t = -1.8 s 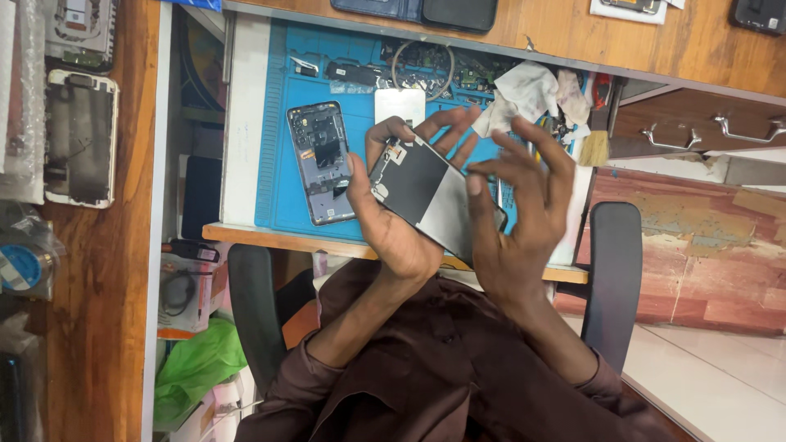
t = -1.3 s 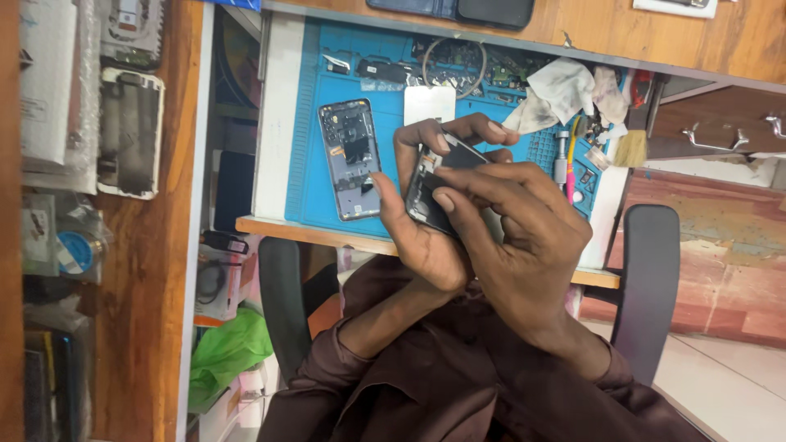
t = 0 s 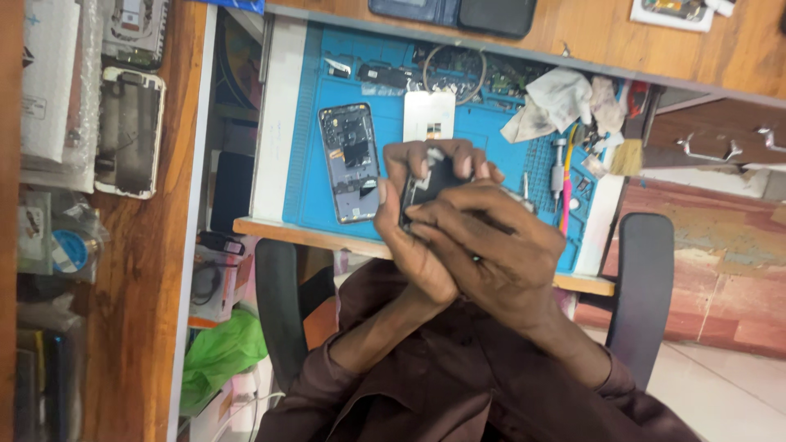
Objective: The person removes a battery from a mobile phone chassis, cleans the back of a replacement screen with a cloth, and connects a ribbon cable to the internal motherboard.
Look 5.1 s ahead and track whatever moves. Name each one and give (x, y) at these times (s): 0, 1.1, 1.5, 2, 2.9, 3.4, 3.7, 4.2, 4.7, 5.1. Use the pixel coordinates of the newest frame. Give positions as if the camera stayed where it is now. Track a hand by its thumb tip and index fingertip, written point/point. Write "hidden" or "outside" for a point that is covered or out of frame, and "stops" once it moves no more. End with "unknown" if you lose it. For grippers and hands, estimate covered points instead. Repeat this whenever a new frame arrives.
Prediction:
black and silver phone chassis: (432, 190) (450, 187) (451, 189) (455, 186) (463, 188) (458, 188) (467, 187) (458, 204) (420, 226) (452, 236)
left hand: (377, 180)/(430, 181) (395, 178)/(446, 181) (406, 175)/(455, 177) (414, 173)/(449, 188) (413, 175)/(458, 190) (411, 174)/(456, 193) (413, 177)/(461, 194) (389, 179)/(444, 195) (323, 185)/(384, 186) (368, 156)/(446, 163)
right hand: (420, 228)/(426, 204) (441, 208)/(450, 190) (433, 228)/(439, 207) (446, 212)/(454, 191) (441, 219)/(455, 198) (438, 234)/(444, 210) (444, 227)/(454, 204) (451, 257)/(458, 234) (615, 159)/(622, 150) (603, 127)/(611, 98)

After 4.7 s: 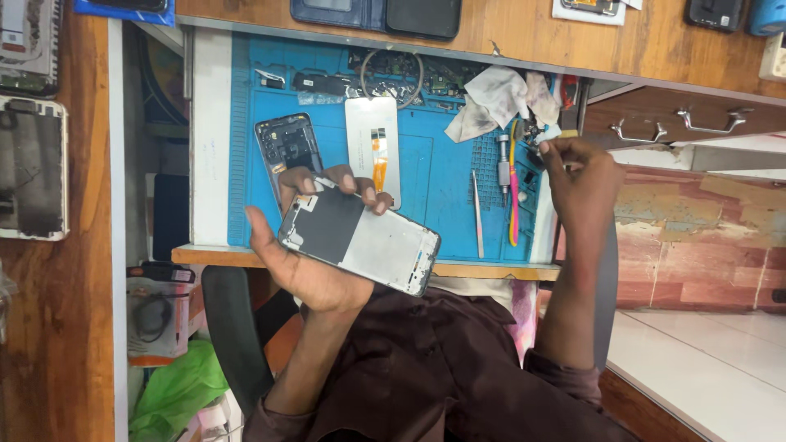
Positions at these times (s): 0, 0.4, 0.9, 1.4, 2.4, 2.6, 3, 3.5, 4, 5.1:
black and silver phone chassis: (359, 239) (390, 248) (398, 243) (401, 239) (413, 258) (418, 257) (414, 245) (386, 231) (353, 210) (349, 201)
small stained white cloth: (542, 101) (514, 103) (517, 104) (545, 100) (367, 232) (355, 226) (397, 184) (393, 164) (375, 286) (377, 181)
left hand: (247, 209)/(314, 203) (290, 174)/(373, 173) (312, 169)/(397, 164) (323, 167)/(401, 164) (353, 163)/(421, 175) (351, 162)/(434, 162) (356, 148)/(443, 153) (306, 140)/(402, 132) (271, 142)/(340, 161) (288, 175)/(346, 128)
right hand: (548, 146)/(553, 137) (534, 116)/(538, 87) (535, 110)/(543, 97) (558, 101)/(560, 88) (416, 239)/(402, 222) (399, 246)/(390, 233) (421, 202)/(410, 184) (402, 282)/(395, 168) (406, 307)/(388, 275) (378, 263)/(385, 193)

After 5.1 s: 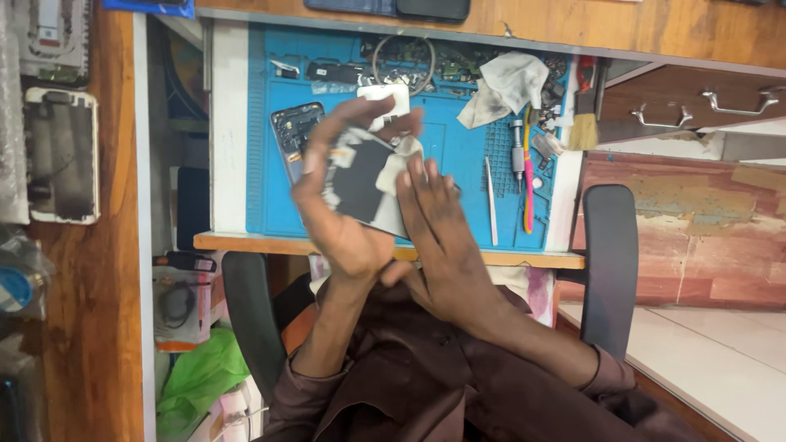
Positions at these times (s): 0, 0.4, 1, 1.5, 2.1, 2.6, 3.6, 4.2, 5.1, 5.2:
black and silver phone chassis: (368, 184) (360, 182) (387, 201) (405, 210) (420, 223) (414, 213) (416, 244) (399, 231) (409, 228) (407, 225)
small stained white cloth: (397, 167) (410, 223) (558, 98) (555, 121) stops
left hand: (310, 157)/(367, 113) (264, 157)/(304, 121) (320, 153)/(359, 137) (343, 154)/(389, 154) (327, 150)/(409, 127) (359, 153)/(416, 142) (371, 190)/(408, 195) (376, 193)/(403, 205) (393, 195)/(409, 216) (393, 194)/(411, 214)
right hand: (396, 249)/(404, 179) (419, 239)/(420, 228) (572, 106)/(575, 79) (546, 157)/(556, 136) (548, 161)/(546, 151) (543, 167)/(542, 153) (566, 169)/(566, 172) (407, 236)/(406, 219) (400, 244)/(400, 228) (399, 243)/(399, 229)

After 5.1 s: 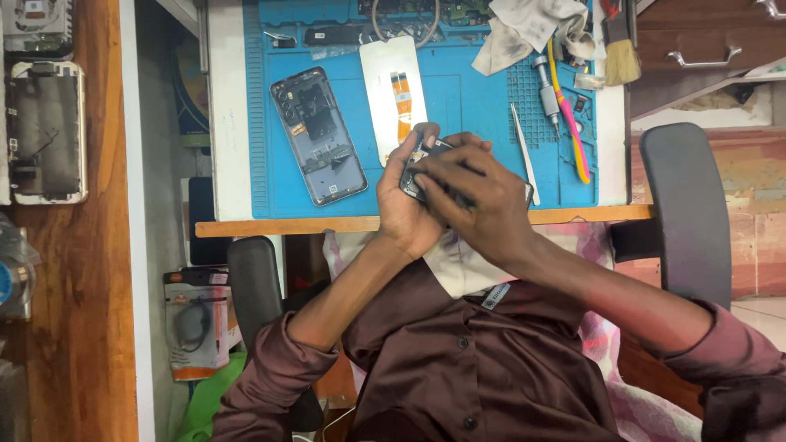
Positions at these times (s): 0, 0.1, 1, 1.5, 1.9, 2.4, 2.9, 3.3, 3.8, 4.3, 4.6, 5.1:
right hand: (424, 184)/(421, 163) (422, 184)/(420, 165) (425, 178)/(426, 159) (422, 188)/(420, 168) (423, 195)/(422, 176) (423, 192)/(422, 173) (431, 183)/(431, 165) (431, 182)/(432, 161) (424, 192)/(421, 177) (422, 190)/(419, 174) (428, 190)/(422, 175) (428, 193)/(420, 182)

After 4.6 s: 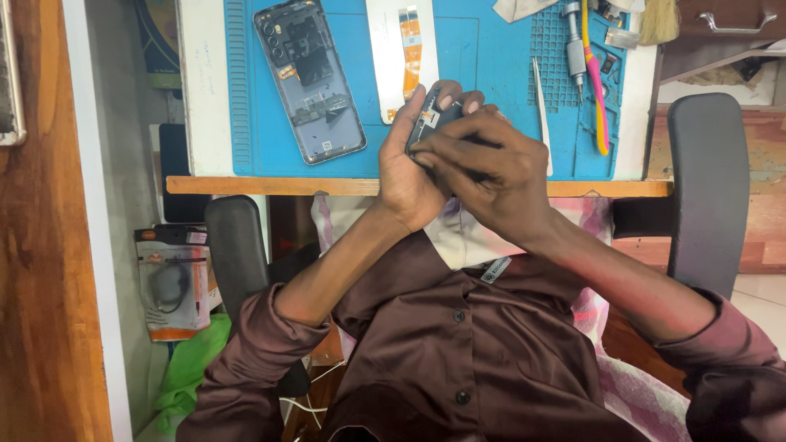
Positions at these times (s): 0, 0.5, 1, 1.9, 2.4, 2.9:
right hand: (431, 159)/(426, 141) (432, 163)/(424, 149) (431, 161)/(426, 146) (453, 153)/(434, 142) (440, 150)/(431, 139) (444, 149)/(434, 134)

